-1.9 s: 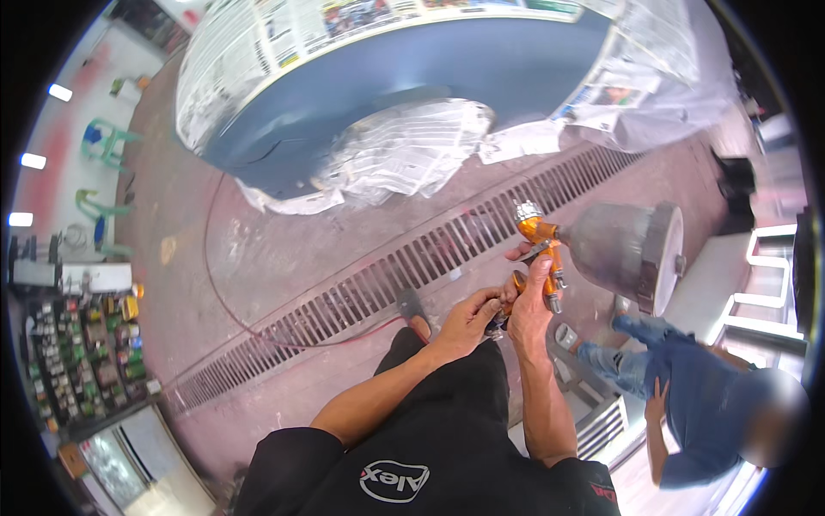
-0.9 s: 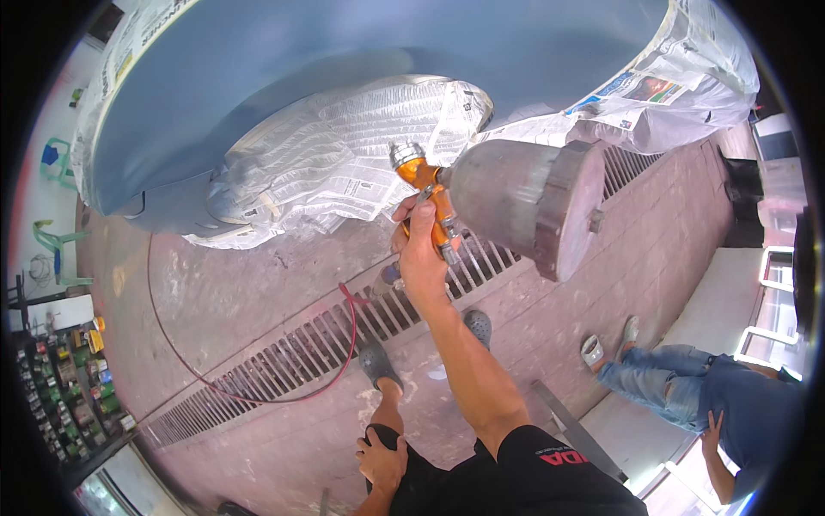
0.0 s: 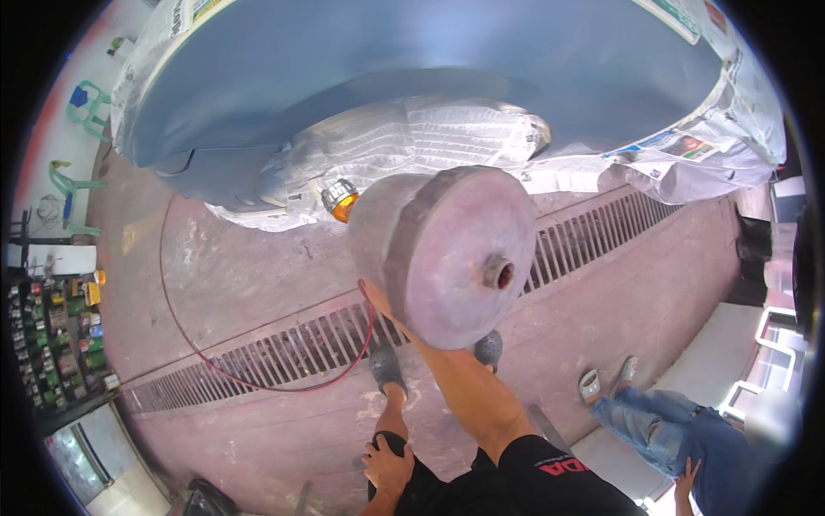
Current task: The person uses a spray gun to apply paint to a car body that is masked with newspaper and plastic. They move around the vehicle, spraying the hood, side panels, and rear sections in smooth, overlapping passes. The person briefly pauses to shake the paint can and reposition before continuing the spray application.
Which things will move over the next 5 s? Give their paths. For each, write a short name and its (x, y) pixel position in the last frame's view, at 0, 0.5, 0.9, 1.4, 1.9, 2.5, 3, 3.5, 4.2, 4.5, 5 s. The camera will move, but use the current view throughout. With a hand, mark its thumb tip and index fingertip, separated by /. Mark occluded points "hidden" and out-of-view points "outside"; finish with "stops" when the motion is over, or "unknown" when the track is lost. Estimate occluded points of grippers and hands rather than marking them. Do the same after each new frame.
orange spray gun with grey paint cup: (393, 232) (586, 214) (470, 200) (519, 188) (502, 173) (607, 166) (546, 183) (585, 170) (341, 139) (562, 115) (460, 95)
left hand: (409, 448)/(377, 438) (410, 453)/(381, 443) (407, 459)/(379, 445) (372, 469)/(363, 463) (359, 489)/(358, 485) (359, 449)/(355, 440) (454, 311)/(465, 300) (498, 291)/(504, 282) (334, 462)/(340, 455) (347, 487)/(357, 493) (350, 485)/(362, 485)
right hand: (367, 245)/(366, 254) (549, 215)/(532, 214) (426, 234)/(414, 238) (476, 222)/(456, 229) (450, 222)/(420, 244) (578, 189)/(542, 207) (528, 218)/(483, 239) (568, 198)/(528, 221) (328, 189)/(324, 235) (526, 148)/(499, 193) (412, 136)/(406, 188)

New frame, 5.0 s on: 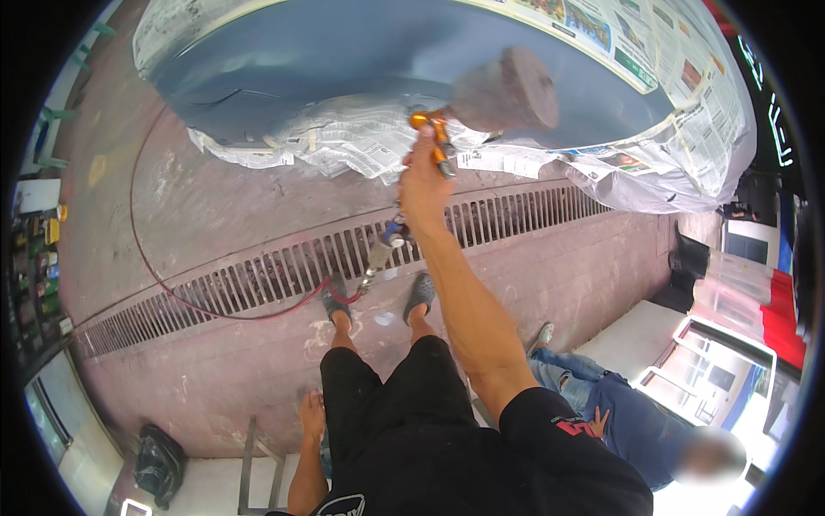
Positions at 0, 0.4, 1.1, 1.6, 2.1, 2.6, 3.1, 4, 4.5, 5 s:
orange spray gun with grey paint cup: (455, 114) (436, 100) (430, 88) (549, 126) (460, 72) (362, 32) (594, 155) (575, 230) (619, 212) (608, 189)
left hand: (313, 391)/(321, 394) (315, 391)/(323, 395) (315, 391)/(321, 390) (318, 384)/(323, 383) (315, 389)/(322, 389) (300, 385)/(307, 384) (279, 360)/(284, 357) (503, 280)/(504, 274) (560, 247)/(549, 234) (416, 324)/(405, 325)
right hand: (425, 131)/(411, 155) (413, 124)/(399, 155) (394, 114)/(382, 142) (520, 142)/(500, 149) (427, 96)/(411, 117) (326, 73)/(321, 102) (561, 160)/(536, 166) (570, 243)/(546, 245) (612, 215)/(593, 216) (603, 196)/(582, 197)

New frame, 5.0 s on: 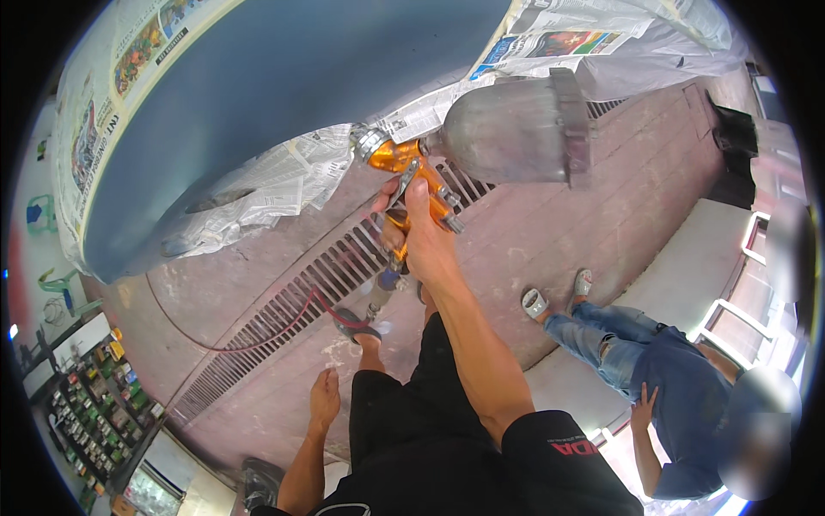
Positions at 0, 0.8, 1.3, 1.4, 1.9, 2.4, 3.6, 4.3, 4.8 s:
orange spray gun with grey paint cup: (446, 144) (465, 126) (478, 123) (488, 128) (489, 113) (483, 123) (495, 108) (508, 99) (545, 77)
left hand: (332, 373)/(333, 370) (344, 381)/(349, 379) (346, 386)/(350, 384) (346, 387)/(351, 385) (354, 384)/(360, 383) (358, 388)/(362, 386) (367, 383)/(371, 381) (372, 375)/(376, 374) (378, 373)/(383, 372)
right hand: (421, 175)/(393, 194) (433, 149)/(406, 165) (455, 131)/(434, 145) (465, 132)/(444, 144) (464, 139)/(419, 161) (462, 129)/(441, 141) (475, 114)/(454, 129) (487, 109)/(468, 125) (523, 92)/(494, 108)

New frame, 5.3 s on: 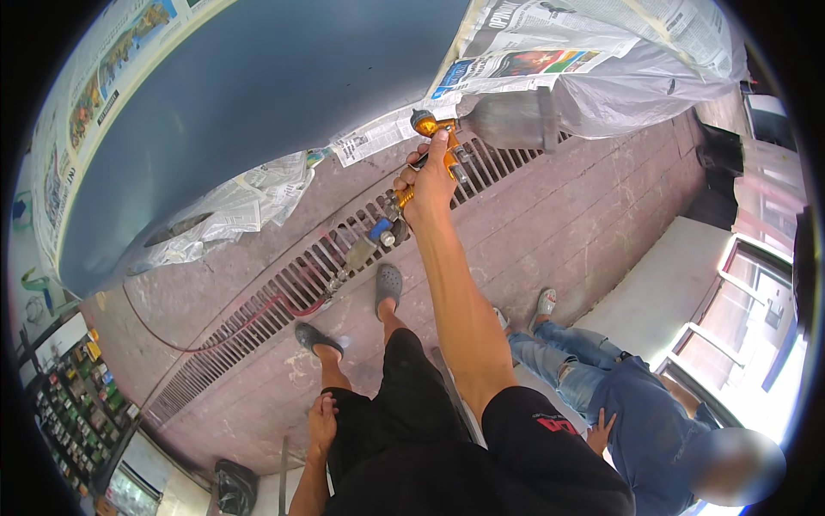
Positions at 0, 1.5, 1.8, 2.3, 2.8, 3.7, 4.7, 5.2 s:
orange spray gun with grey paint cup: (473, 123) (418, 214) (347, 249) (241, 302) (293, 270) (488, 387) (280, 458) (275, 439)
left hand: (326, 396)/(331, 394) (331, 393)/(336, 391) (326, 394)/(330, 390) (320, 410)/(326, 406) (310, 411)/(316, 407) (245, 397)/(252, 391) (279, 453)/(282, 450) (278, 456)/(280, 452)
right hand: (447, 133)/(423, 148) (410, 215)/(397, 217) (336, 259)/(342, 242) (271, 300)/(262, 274) (308, 286)/(309, 259) (449, 383)/(455, 379) (303, 466)/(288, 448) (294, 444)/(281, 428)

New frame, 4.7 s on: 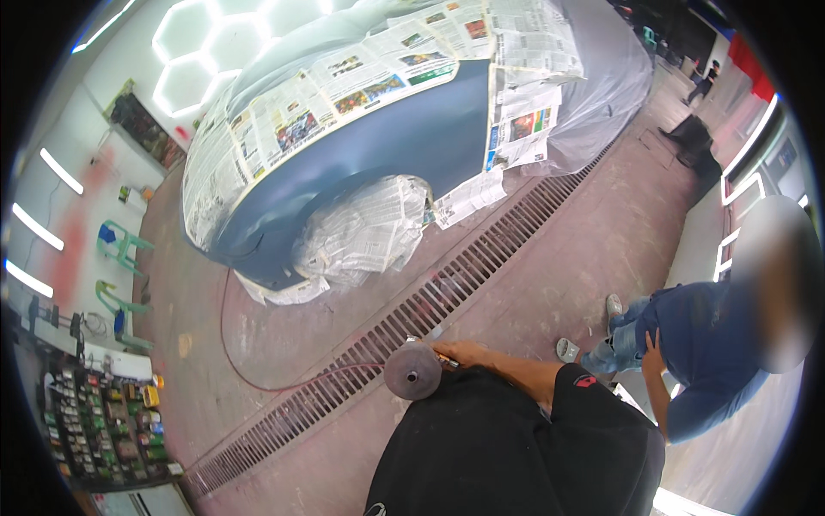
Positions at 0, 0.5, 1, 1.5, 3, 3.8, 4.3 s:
orange spray gun with grey paint cup: (415, 364) (409, 355) (329, 394) (213, 474) (155, 438) outside outside
left hand: (388, 441)/(391, 445) (391, 428)/(393, 432) (366, 407)/(360, 403) (246, 456)/(237, 445) (195, 461)/(191, 435) outside outside
right hand: (440, 370)/(426, 348) (431, 353)/(419, 339) (361, 383)/(342, 369) (239, 474)/(213, 450) (138, 458)/(124, 434) outside/(192, 515) outside

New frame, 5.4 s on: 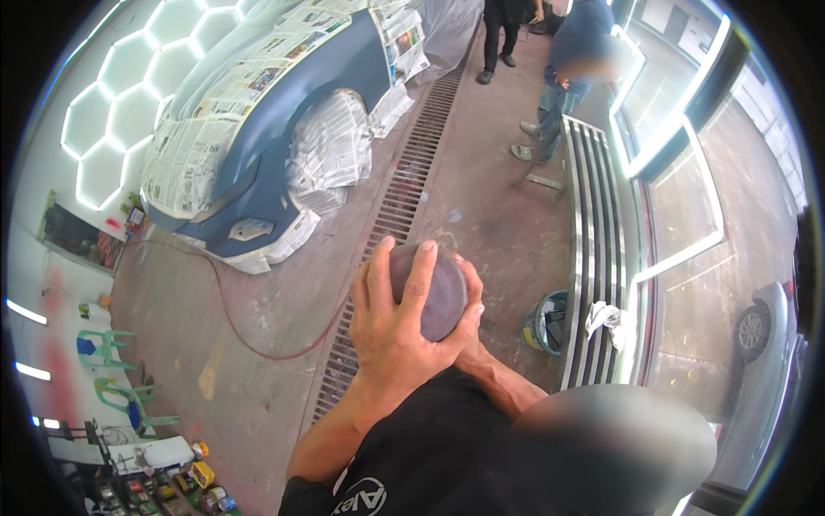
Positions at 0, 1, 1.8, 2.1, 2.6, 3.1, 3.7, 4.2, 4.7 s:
orange spray gun with grey paint cup: (425, 294) (422, 373) (340, 419) (288, 419) (262, 479) (246, 494) (181, 482) (120, 450) (96, 428)
red air hose: (258, 353) (258, 353) (258, 353) (258, 353) (258, 353) (258, 353) (265, 367) (284, 358) (272, 357)
left hand: (468, 308)/(430, 244) (427, 427)/(473, 399) (371, 457)/(361, 426) (311, 478)/(225, 449) (308, 459)/(292, 440) (283, 474)/(280, 459) (182, 460)/(184, 453) (126, 441)/(129, 435) (99, 424)/(104, 420)
right hand: (416, 313)/(449, 265) (405, 382)/(398, 322) (357, 432)/(309, 389) (308, 437)/(259, 390) (256, 495)/(205, 464) (240, 509)/(189, 477) (258, 436)/(248, 420) (284, 376)/(286, 372) (282, 372)/(292, 369)

